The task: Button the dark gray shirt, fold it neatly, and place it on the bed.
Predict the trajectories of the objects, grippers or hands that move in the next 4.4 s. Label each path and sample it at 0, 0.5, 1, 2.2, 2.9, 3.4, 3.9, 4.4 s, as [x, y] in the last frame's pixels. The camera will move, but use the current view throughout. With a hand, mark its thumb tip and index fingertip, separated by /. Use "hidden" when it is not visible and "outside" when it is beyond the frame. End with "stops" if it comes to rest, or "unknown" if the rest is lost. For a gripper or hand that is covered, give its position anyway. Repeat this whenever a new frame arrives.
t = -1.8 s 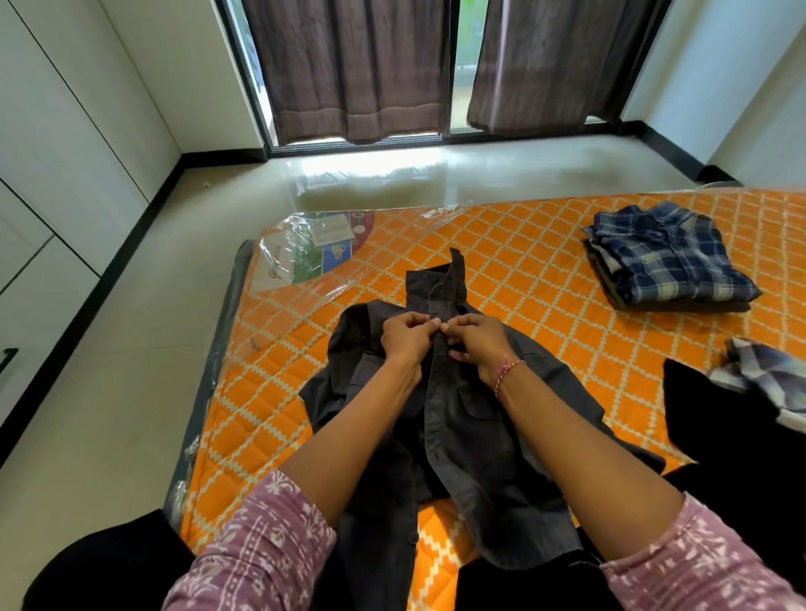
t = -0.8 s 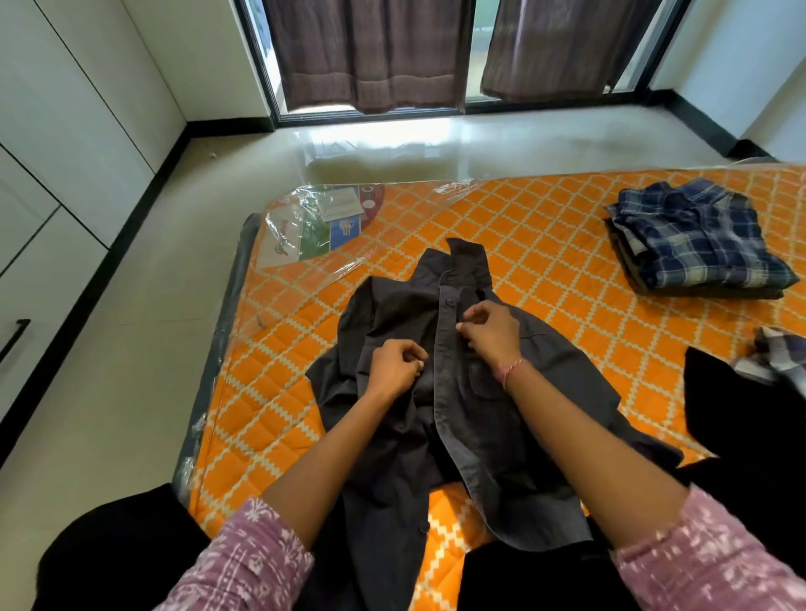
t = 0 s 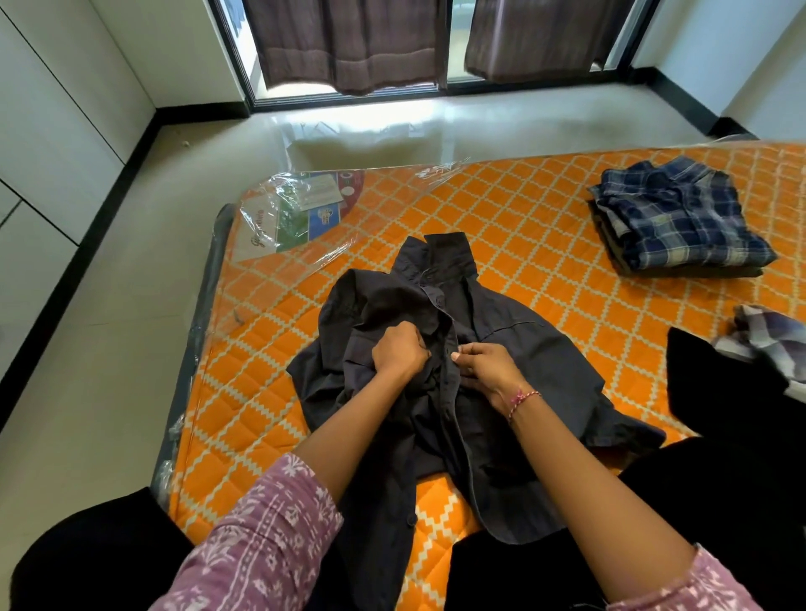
left hand: [425, 347]/[419, 347] [421, 345]/[424, 344] [416, 333]/[421, 336] [430, 331]/[427, 333] [423, 328]/[417, 328] [428, 370]/[421, 360] [396, 374]/[398, 367] [400, 376]/[416, 360]
right hand: [452, 358]/[448, 357] [437, 349]/[440, 356] [434, 338]/[443, 351] [433, 338]/[433, 341] [432, 330]/[432, 334] [447, 292]/[447, 292] [426, 376]/[430, 373] [431, 379]/[430, 378]

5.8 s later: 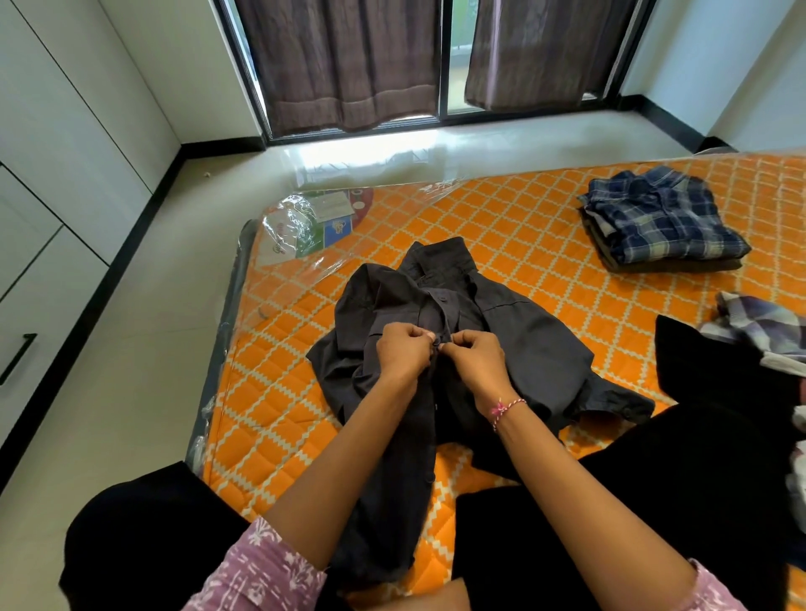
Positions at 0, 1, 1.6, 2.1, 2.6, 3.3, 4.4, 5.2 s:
dark gray button-up shirt: [438, 363] [443, 358] [442, 354] [445, 343] [452, 352] stops
left hand: [425, 333]/[435, 343] [440, 325]/[441, 325] [431, 327]/[432, 324] [439, 344]/[429, 320] [447, 339]/[441, 334] [447, 343]/[451, 349] [455, 328]/[459, 342] [454, 325]/[458, 335]
right hand: [439, 345]/[442, 360] [444, 329]/[448, 332] [444, 323]/[449, 334] [453, 277]/[455, 283] [472, 350]/[473, 347] [460, 345]/[466, 353] [460, 337]/[463, 344] [466, 329]/[472, 342]

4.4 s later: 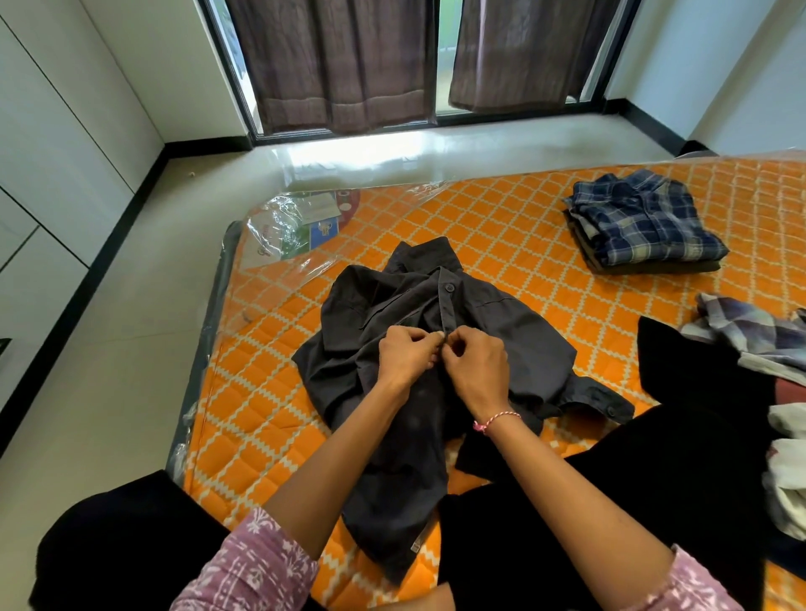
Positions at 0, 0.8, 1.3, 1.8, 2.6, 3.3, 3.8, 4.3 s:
dark gray button-up shirt: [438, 355] [438, 354] [434, 342] [432, 335] [440, 339] [439, 341] [437, 346] [440, 354]
left hand: [440, 331]/[444, 346] [439, 329]/[443, 339] [457, 355]/[418, 329] [435, 375]/[416, 321] [439, 359]/[439, 348] [452, 364]/[450, 369] [453, 360]/[455, 369] [446, 321]/[451, 333]
right hand: [445, 341]/[448, 347] [451, 333]/[457, 346] [445, 295]/[445, 304] [440, 351]/[459, 355] [455, 363]/[466, 360] [465, 369]/[465, 375] [466, 366]/[458, 371] [452, 326]/[454, 333]

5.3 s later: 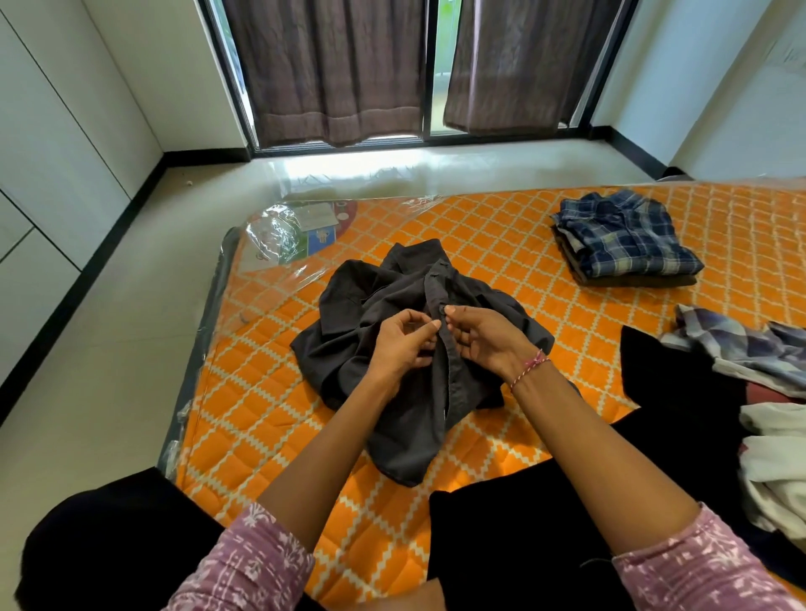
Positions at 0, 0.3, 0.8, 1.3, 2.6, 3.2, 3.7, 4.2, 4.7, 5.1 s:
left hand: [439, 330]/[436, 332] [444, 359]/[447, 361] [427, 387]/[426, 380] [421, 392]/[428, 384] [432, 384]/[436, 383] [450, 380]/[450, 383] [439, 380]/[439, 374] [433, 374]/[421, 372] [437, 367]/[432, 370] [433, 374]/[435, 379]
right hand: [442, 306]/[441, 307] [435, 294]/[434, 294] [428, 397]/[446, 391] [442, 389]/[440, 392] [444, 383]/[439, 387] [451, 385]/[455, 390] [446, 380]/[448, 386] [438, 370]/[450, 390] [444, 361]/[448, 383] [447, 364]/[446, 382]

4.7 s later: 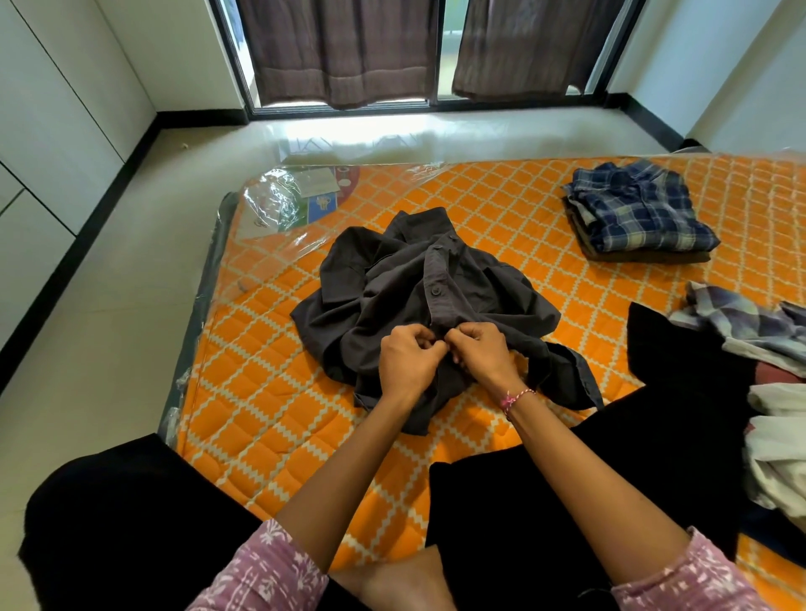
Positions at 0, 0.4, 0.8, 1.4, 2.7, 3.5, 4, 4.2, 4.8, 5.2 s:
dark gray button-up shirt: [426, 306] [428, 307] [425, 310] [425, 332] [421, 294] [381, 233] [406, 170] [410, 178] [365, 121] [356, 102]
left hand: [441, 339]/[436, 343] [437, 347]/[439, 352] [450, 380]/[449, 381] [426, 322]/[412, 296] [365, 151]/[374, 163] [267, 77]/[251, 74] outside outside outside outside
right hand: [448, 334]/[453, 357] [451, 337]/[450, 355] [459, 318]/[463, 336] [418, 363]/[409, 362] [492, 134]/[488, 150] [475, 72]/[470, 73] outside outside outside outside

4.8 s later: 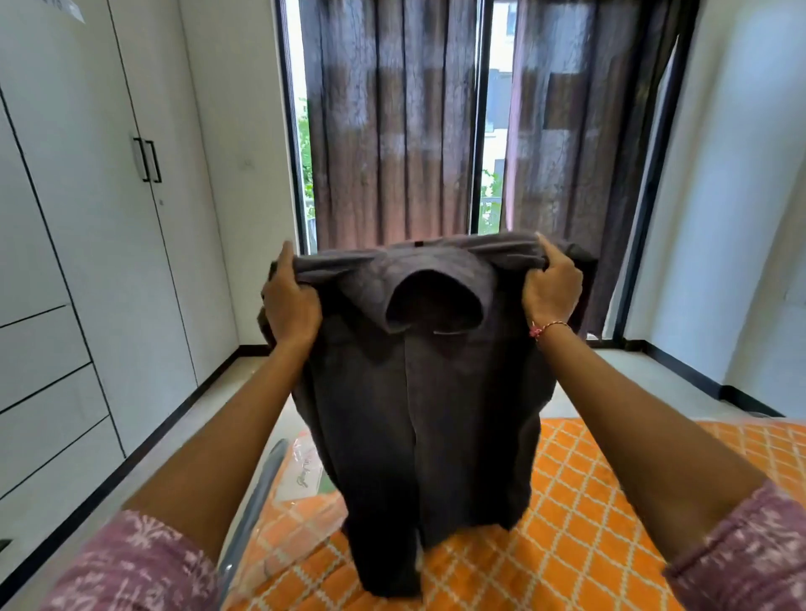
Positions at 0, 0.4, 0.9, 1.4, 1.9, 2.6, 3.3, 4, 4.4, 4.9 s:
dark gray button-up shirt: [416, 416] [409, 403] [418, 455] [402, 374] [425, 335] [428, 525] [434, 598] [434, 598] [434, 598] [428, 546]
left hand: [296, 290]/[287, 260] [297, 291]/[296, 280] [320, 347]/[339, 368] [327, 272]/[339, 271] [310, 370]/[317, 346] outside outside/[409, 587] outside outside [504, 554]/[480, 515]
right hand: [546, 270]/[538, 242] [551, 272]/[536, 268] [512, 332]/[496, 338] [486, 268]/[476, 266] [531, 349]/[530, 321] outside outside/[476, 591] outside outside [535, 476]/[537, 497]

